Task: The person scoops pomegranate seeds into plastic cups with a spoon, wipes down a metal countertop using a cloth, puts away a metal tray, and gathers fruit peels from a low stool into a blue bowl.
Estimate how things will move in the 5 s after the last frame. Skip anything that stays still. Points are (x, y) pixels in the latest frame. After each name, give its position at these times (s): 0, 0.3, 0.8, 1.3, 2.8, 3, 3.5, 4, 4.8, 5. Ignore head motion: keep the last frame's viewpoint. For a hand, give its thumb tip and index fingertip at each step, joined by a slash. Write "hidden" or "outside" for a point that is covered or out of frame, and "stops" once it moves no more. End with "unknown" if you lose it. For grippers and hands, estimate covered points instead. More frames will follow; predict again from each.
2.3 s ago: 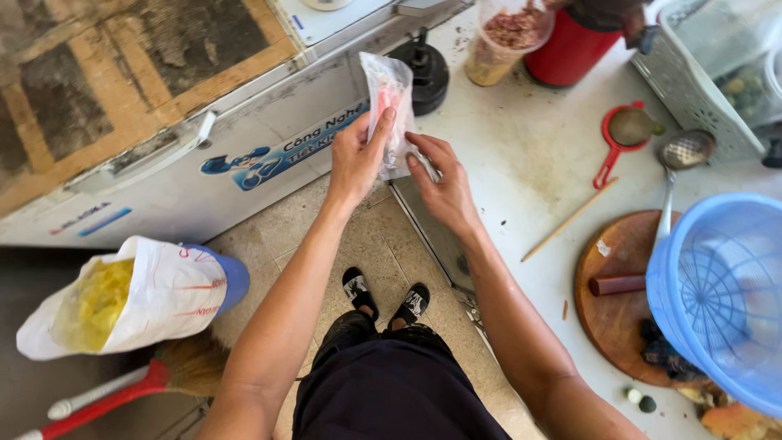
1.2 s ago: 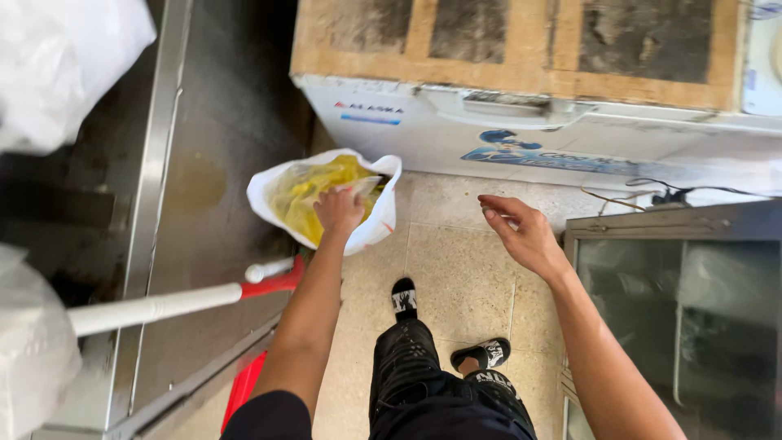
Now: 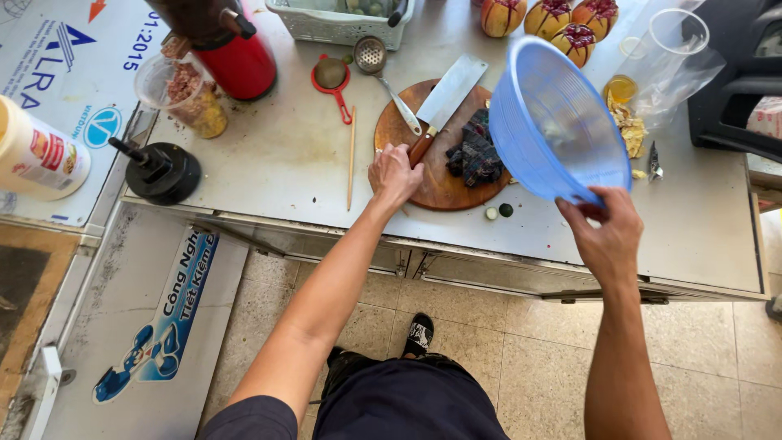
blue plastic colander: (560, 122) (648, 186) (655, 198) stops
round wooden cutting board: (442, 144) (442, 144) (442, 144) (443, 143) (382, 101) (400, 142) (326, 98) outside outside outside
cleaver with wooden handle: (442, 108) (456, 115) (497, 136) stops
dark cloth: (477, 152) (477, 152) (477, 152) (485, 135) (412, 88) (423, 58) (392, 122) (254, 165) (131, 239) (239, 211)
left hand: (422, 164)/(407, 151) (455, 162)/(444, 153) (381, 141)/(377, 129) (403, 138)/(395, 141) (356, 112)/(343, 85) (355, 139)/(350, 116) (269, 119)/(265, 101) outside outside (10, 255)/outside
right hand: (561, 202)/(581, 192) (607, 247)/(622, 247) (529, 199)/(534, 182) (477, 165)/(494, 140) (405, 118)/(416, 75) (420, 82)/(425, 38) (394, 144)/(392, 101) (287, 139)/(278, 118) (182, 210)/(186, 199) (270, 184)/(289, 183)

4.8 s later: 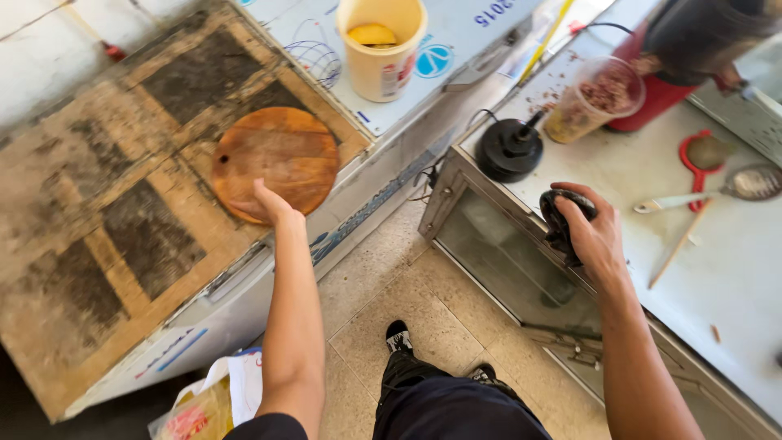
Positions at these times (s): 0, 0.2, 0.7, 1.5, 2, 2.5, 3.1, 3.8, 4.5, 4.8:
round wooden cutting board: (275, 165) (256, 156) stops
cleaver with wooden handle: outside outside outside (605, 117) (255, 140) (246, 168) stops
dark cloth: (565, 220) (638, 243) outside (636, 271) (494, 247) (612, 257) (744, 279) outside outside outside
metal slotted spoon: (715, 192) (715, 192) (703, 166) (704, 176) (704, 176) (704, 176) (721, 151) outside outside outside
thin wooden stick: (679, 244) (679, 244) (679, 244) (679, 244) (679, 244) (679, 244) (772, 205) outside outside outside
left hand: (259, 180)/(230, 199) (359, 146)/(332, 129) (658, 206)/(662, 175) (605, 215)/(590, 198) (280, 179)/(260, 173) (373, 161)/(359, 152) (656, 189)/(648, 169) outside outside outside
right hand: (559, 200)/(554, 188) (641, 219)/(639, 221) (770, 319)/outside (609, 275)/(613, 245) (475, 243)/(483, 223) (604, 234)/(615, 247) (736, 251)/(728, 258) outside outside outside

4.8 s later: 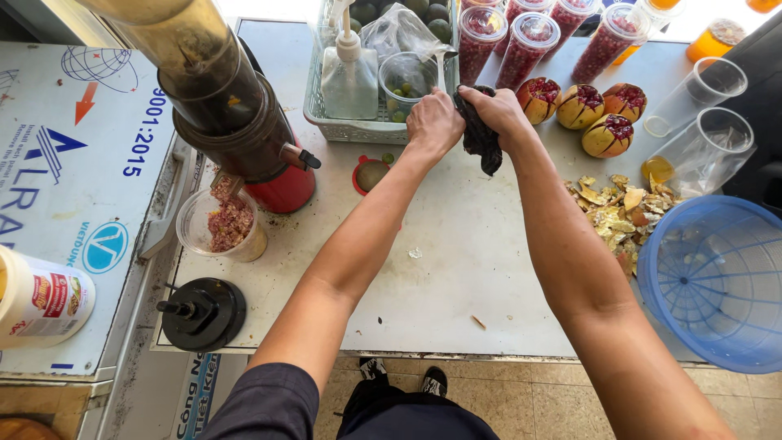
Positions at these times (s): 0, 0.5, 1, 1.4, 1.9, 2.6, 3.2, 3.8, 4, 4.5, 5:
blue plastic colander: (717, 282) (717, 282) (717, 282) (717, 282) (717, 282) (597, 228) (494, 263) outside outside outside outside
dark cloth: (479, 128) (489, 178) (470, 232) (487, 246) (660, 302) (776, 331) (710, 244) outside outside outside outside
metal slotted spoon: (440, 67) (427, 118) (427, 118) (427, 118) (427, 118) (427, 118) (427, 118) hidden hidden hidden hidden
thin wooden stick: (454, 111) (436, 109) (436, 109) (436, 109) (436, 109) (436, 109) (436, 109) hidden hidden hidden hidden
small red strainer: (370, 176) (373, 167) (368, 151) (394, 55) (390, 96) stops
clear plastic bag: (715, 169) (715, 169) (715, 169) (715, 169) (715, 169) (715, 169) (743, 170) (311, 414) outside outside hidden
left hand: (451, 108)/(442, 105) (392, 176)/(375, 178) (358, 172)/(356, 178) (376, 59)/(379, 62) (525, 154)/(523, 137) (566, 261)/(560, 229) (488, 333)/(466, 297) outside outside outside outside
right hand: (461, 90)/(464, 112) (496, 136)/(489, 152) (461, 198)/(457, 207) (481, 213)/(474, 221) (703, 271)/(700, 264) outside (771, 234)/(773, 215) outside outside outside outside

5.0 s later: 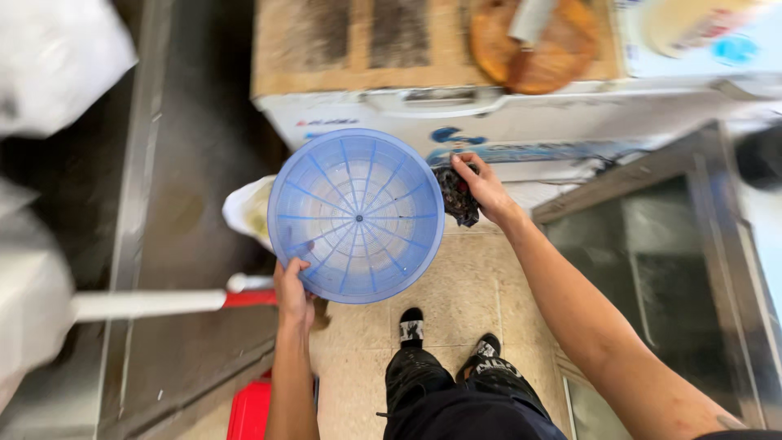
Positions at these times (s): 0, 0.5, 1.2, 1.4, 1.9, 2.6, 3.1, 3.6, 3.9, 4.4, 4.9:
blue plastic colander: (356, 215) outside outside outside outside outside outside outside outside outside outside
dark cloth: (457, 192) outside outside stops
left hand: (303, 262)/(304, 248) (701, 271)/(708, 261) outside outside outside outside outside outside outside outside outside
right hand: (452, 160)/(447, 160) outside outside outside outside outside outside outside outside outside outside

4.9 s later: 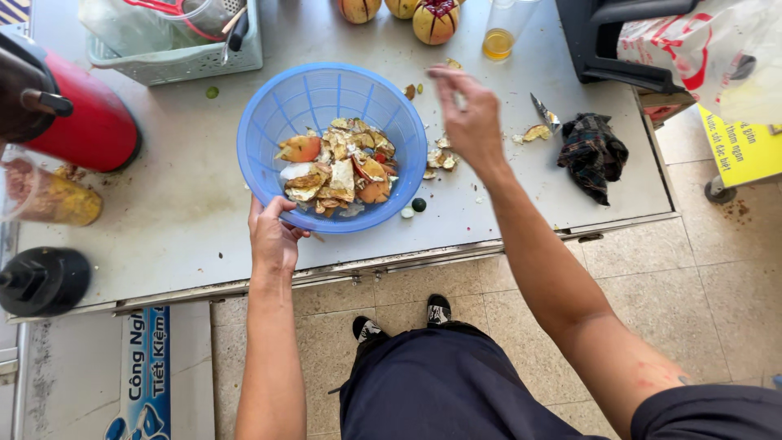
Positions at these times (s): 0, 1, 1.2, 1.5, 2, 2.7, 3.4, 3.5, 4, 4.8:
blue plastic colander: (332, 148) (265, 182) (262, 178) (261, 167) (242, 184) (199, 174) (205, 161) (204, 162) (195, 182) (173, 266)
dark cloth: (591, 154) (410, 129) (428, 126) (584, 186) (382, 178) (352, 172) (488, 119) (473, 97) (344, 114) (316, 119)
pile of fruit peels: (441, 149) (386, 152) (380, 171) (380, 171) (349, 169) (318, 142) (318, 142) (318, 142) (319, 122) (291, 158)
small metal blade: (544, 111) hidden hidden hidden (349, 151) (301, 148) stops
left hand: (288, 203)/(279, 175) (238, 250)/(220, 226) (234, 245)/(217, 221) (227, 231)/(216, 209) (208, 250)/(195, 224) (163, 242)/(152, 219) (166, 227)/(155, 203) (166, 229)/(154, 205) (176, 260)/(159, 240) (158, 359)/(149, 346)
right hand: (440, 83)/(433, 74) (405, 138)/(412, 111) (440, 121)/(448, 97) (595, 176)/(608, 156) (373, 193)/(386, 165) (363, 189)/(365, 159) (472, 132)/(498, 108) (464, 116)/(481, 88) (368, 132)/(350, 103) (328, 122)/(307, 97)

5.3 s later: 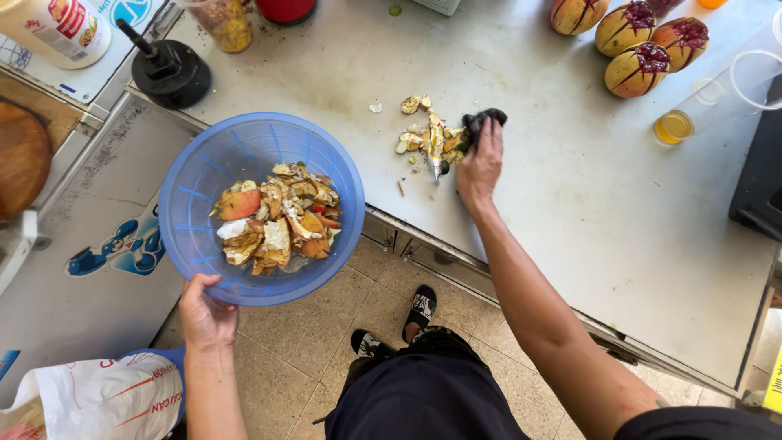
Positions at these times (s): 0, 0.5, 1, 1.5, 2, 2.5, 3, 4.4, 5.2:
blue plastic colander: (262, 209) (273, 245) (289, 260) (294, 266) (306, 294) (308, 295) (295, 303) (315, 306) (319, 306)
dark cloth: (480, 127) (510, 167) (452, 182) (426, 168) (434, 95) (410, 90) (400, 130) stops
pile of fruit peels: (430, 134) (390, 151) (390, 151) (399, 147) (394, 133) (394, 133) (394, 133) (375, 139) (325, 291)
small metal blade: (435, 159) (378, 204) (378, 204) (391, 183) (390, 159) (390, 159) hidden hidden hidden
dark green lime half: (444, 167) hidden hidden hidden (410, 170) stops
left hand: (212, 276)/(208, 256) (217, 307)/(216, 286) (234, 319)/(235, 296) (237, 324)/(238, 302) (242, 331)/(245, 331) (240, 320)/(244, 323) (221, 312)/(227, 316) (242, 306)/(247, 308) (248, 302)/(247, 304)
right hand: (476, 142)/(490, 117) (520, 167)/(536, 139) (463, 177)/(482, 151) (430, 169)/(452, 149) (445, 98)/(446, 68) (414, 99)/(414, 67) (321, 216)/(317, 217) (325, 183)/(343, 144) (285, 303)/(281, 298)

